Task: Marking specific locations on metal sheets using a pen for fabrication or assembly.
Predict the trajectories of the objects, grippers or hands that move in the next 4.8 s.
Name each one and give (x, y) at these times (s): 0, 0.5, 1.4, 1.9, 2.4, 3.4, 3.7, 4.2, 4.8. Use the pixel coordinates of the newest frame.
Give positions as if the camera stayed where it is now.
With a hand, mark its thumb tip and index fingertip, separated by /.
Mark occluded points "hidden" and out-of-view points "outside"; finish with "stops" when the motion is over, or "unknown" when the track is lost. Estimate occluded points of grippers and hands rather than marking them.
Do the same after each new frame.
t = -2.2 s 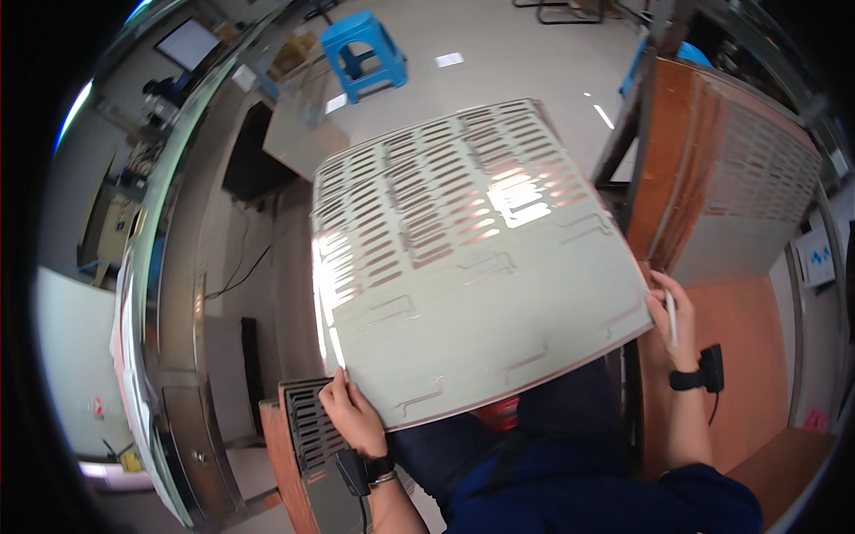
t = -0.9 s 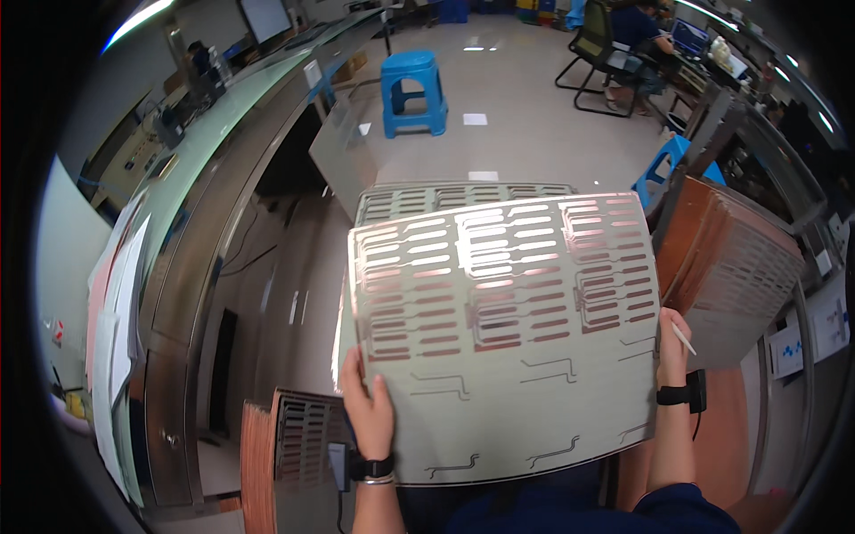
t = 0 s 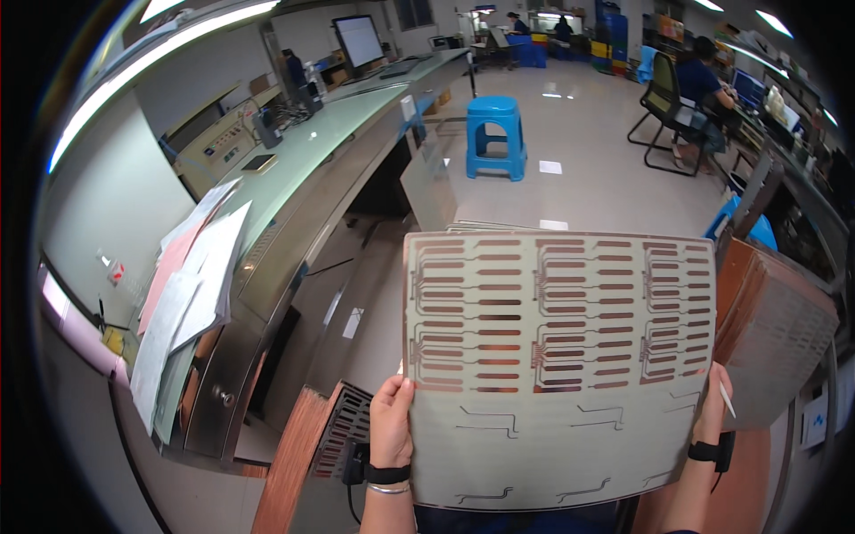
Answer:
pale green sheet with copper traces: (561, 374) (579, 388) (572, 401) (547, 375) (543, 376) stops
white pen: (727, 399) hidden hidden (732, 417) (578, 498) (577, 498) (575, 498) (568, 496) (553, 483)
left hand: (405, 380)/(412, 380) (413, 375)/(409, 364) (442, 465)/(460, 465) (419, 422)/(436, 426) (420, 419)/(436, 429) (426, 420)/(439, 433) stops
right hand: (715, 363)/(702, 369) (753, 307)/(745, 287) (677, 361)/(659, 344) (736, 399)/(732, 385) (551, 493)/(548, 480) (558, 483)/(554, 479) (555, 484)/(550, 481) (548, 483)/(542, 480) (531, 468)/(527, 462)

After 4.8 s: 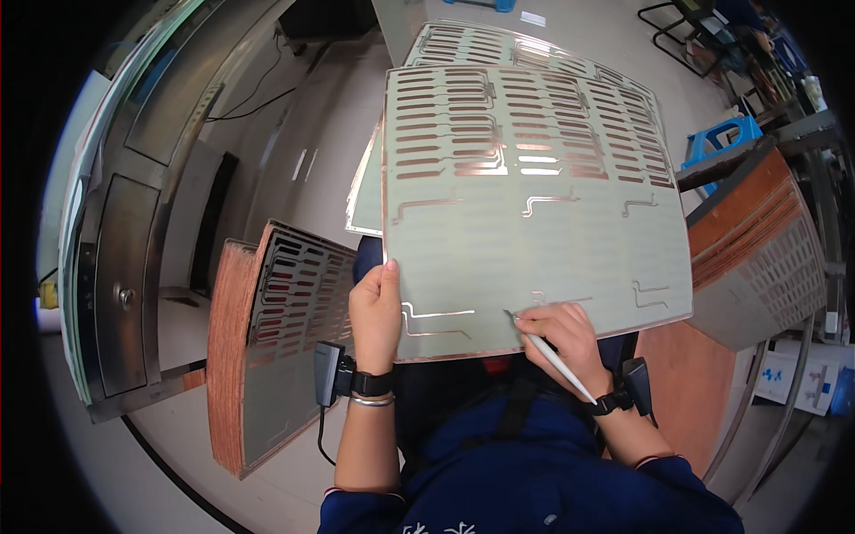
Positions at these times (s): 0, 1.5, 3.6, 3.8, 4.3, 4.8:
pale green sheet with copper traces: (538, 204) (514, 201) (513, 199) (514, 199) (514, 200) (519, 208)
white pen: (553, 358) (498, 377) (488, 359) (492, 360) (498, 354) (509, 327)
left hand: (389, 260)/(405, 278) (403, 256)/(408, 283) (402, 257)/(413, 281) (401, 259)/(412, 284) (403, 259)/(412, 285) (411, 295)/(420, 317)
right hand: (524, 333)/(522, 325) (460, 361)/(460, 359) (450, 344)/(449, 337) (452, 347)/(451, 340) (456, 344)/(455, 338) (476, 312)/(474, 304)

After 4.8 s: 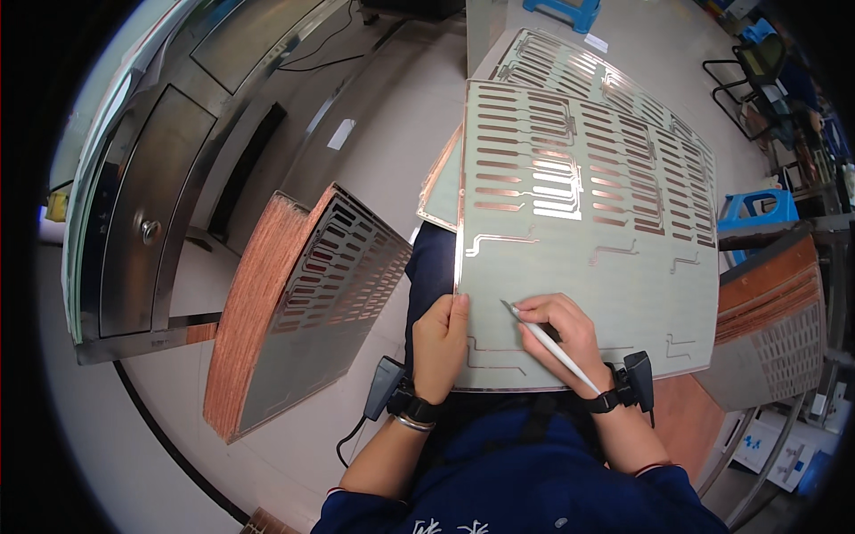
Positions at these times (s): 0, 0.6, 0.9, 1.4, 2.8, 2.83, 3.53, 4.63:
pale green sheet with copper traces: (588, 238) (588, 236) (592, 238) (600, 240) (597, 233) (597, 232) (593, 241) (609, 249)
white pen: (553, 347) (552, 345) (593, 311) (612, 323) (609, 287) (610, 286) (677, 320) (690, 369)
left hand: (461, 295)/(462, 318) (461, 296)/(465, 318) (412, 302)/(447, 329) (379, 297)/(405, 305) (570, 310)/(583, 269) (570, 310)/(583, 269) (607, 419)/(624, 405) (593, 384)/(628, 362)
right hand: (523, 325)/(525, 318) (521, 320)/(524, 315) (566, 280)/(564, 256) (564, 288)/(559, 268) (588, 268)/(593, 255) (589, 268)/(594, 255) (661, 294)/(662, 283) (685, 344)/(687, 336)

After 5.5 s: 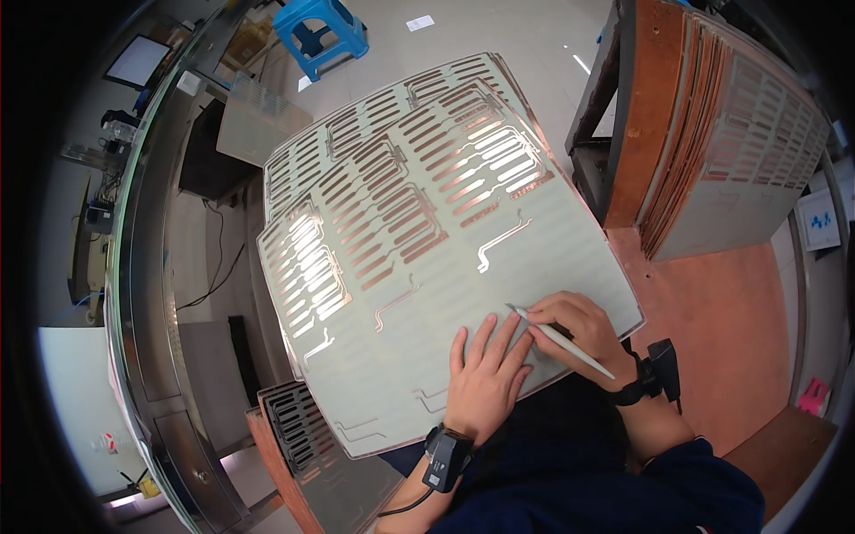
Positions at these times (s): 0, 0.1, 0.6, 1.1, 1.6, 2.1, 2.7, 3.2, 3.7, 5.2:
pale green sheet with copper traces: (441, 267) (440, 266) (444, 265) (440, 268) (422, 270) (411, 287) (404, 332) (383, 332) (381, 331) (435, 283)
white pen: (564, 342) (568, 344) (581, 338) (689, 279) (689, 268) (654, 282) (445, 365) (386, 377) (385, 374) (690, 333)
left hand: (524, 369)/(529, 333) (523, 369)/(528, 333) (507, 355)/(506, 315) (604, 373)/(629, 333) (344, 380)/(317, 357) (326, 384)/(326, 384) (375, 399)/(389, 415) (386, 398)/(396, 414) (388, 399)/(396, 415) (333, 379)/(327, 371)
right hand: (535, 333)/(534, 318) (537, 337)/(536, 321) (548, 327)/(551, 317) (669, 255)/(666, 248) (673, 242)/(661, 228) (642, 252)/(636, 235) (423, 360)/(407, 351) (381, 380)/(356, 373) (378, 377)/(356, 371) (680, 302)/(666, 274)

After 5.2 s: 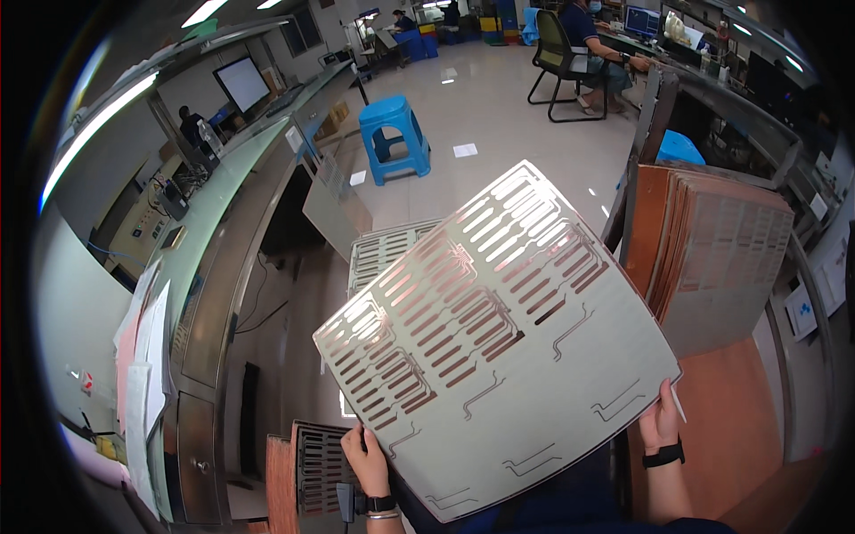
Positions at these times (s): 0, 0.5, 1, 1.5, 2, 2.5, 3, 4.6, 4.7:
pale green sheet with copper traces: (497, 347) (491, 332) (739, 344) (730, 440) (728, 284) (707, 261) stops
pale green sheet with copper traces: (385, 251) (385, 251) (385, 251) (385, 251) (385, 251) (463, 321) (465, 326) (488, 322) (488, 322)
white pen: (677, 402) (687, 400) (686, 379) (684, 361) (683, 346) (600, 356) (593, 353) (588, 427) (588, 427)
left hand: (368, 430)/(362, 423) (357, 421)/(357, 405) (628, 351)/(629, 335) (668, 417)/(673, 417) (629, 399)/(637, 398) (330, 402)/(323, 392) (325, 389)/(321, 402) (533, 453)/(545, 434) (533, 452)/(546, 432)
right hand: (667, 378)/(656, 362) (684, 376)/(669, 356) (767, 417)/(768, 395) (727, 460)/(725, 453) (687, 334)/(701, 328) (593, 349)/(592, 330) (586, 348)/(587, 325) (565, 428)/(563, 414) (565, 428)/(562, 415)

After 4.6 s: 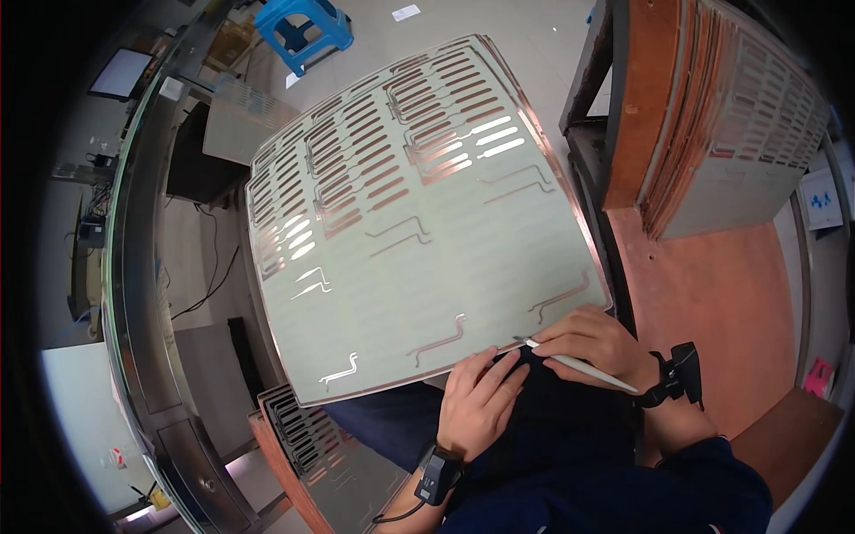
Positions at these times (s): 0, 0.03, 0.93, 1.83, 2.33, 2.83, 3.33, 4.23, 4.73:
pale green sheet with copper traces: (417, 230) (417, 230) (416, 226) (409, 227) (415, 224) (410, 226) (407, 230) (442, 263) (435, 261)
white pen: (578, 366) (579, 366) (565, 360) (550, 309) (558, 304) (517, 297) (614, 251) (454, 441) (442, 432)
left hand: (513, 392)/(524, 370) (512, 390)/(524, 369) (515, 376)/(524, 346) (500, 322)/(501, 293) (500, 323)/(503, 296) (308, 370)/(297, 354) (311, 386)/(295, 377) (382, 415)/(399, 424) (387, 417)/(401, 418)
right hand: (549, 363)/(542, 351) (548, 363)/(542, 352) (541, 347)/(537, 341) (522, 301)/(513, 285) (523, 297)/(517, 277) (503, 286)/(479, 264) (597, 231)/(584, 200) (442, 434)/(416, 437) (435, 425)/(408, 429)

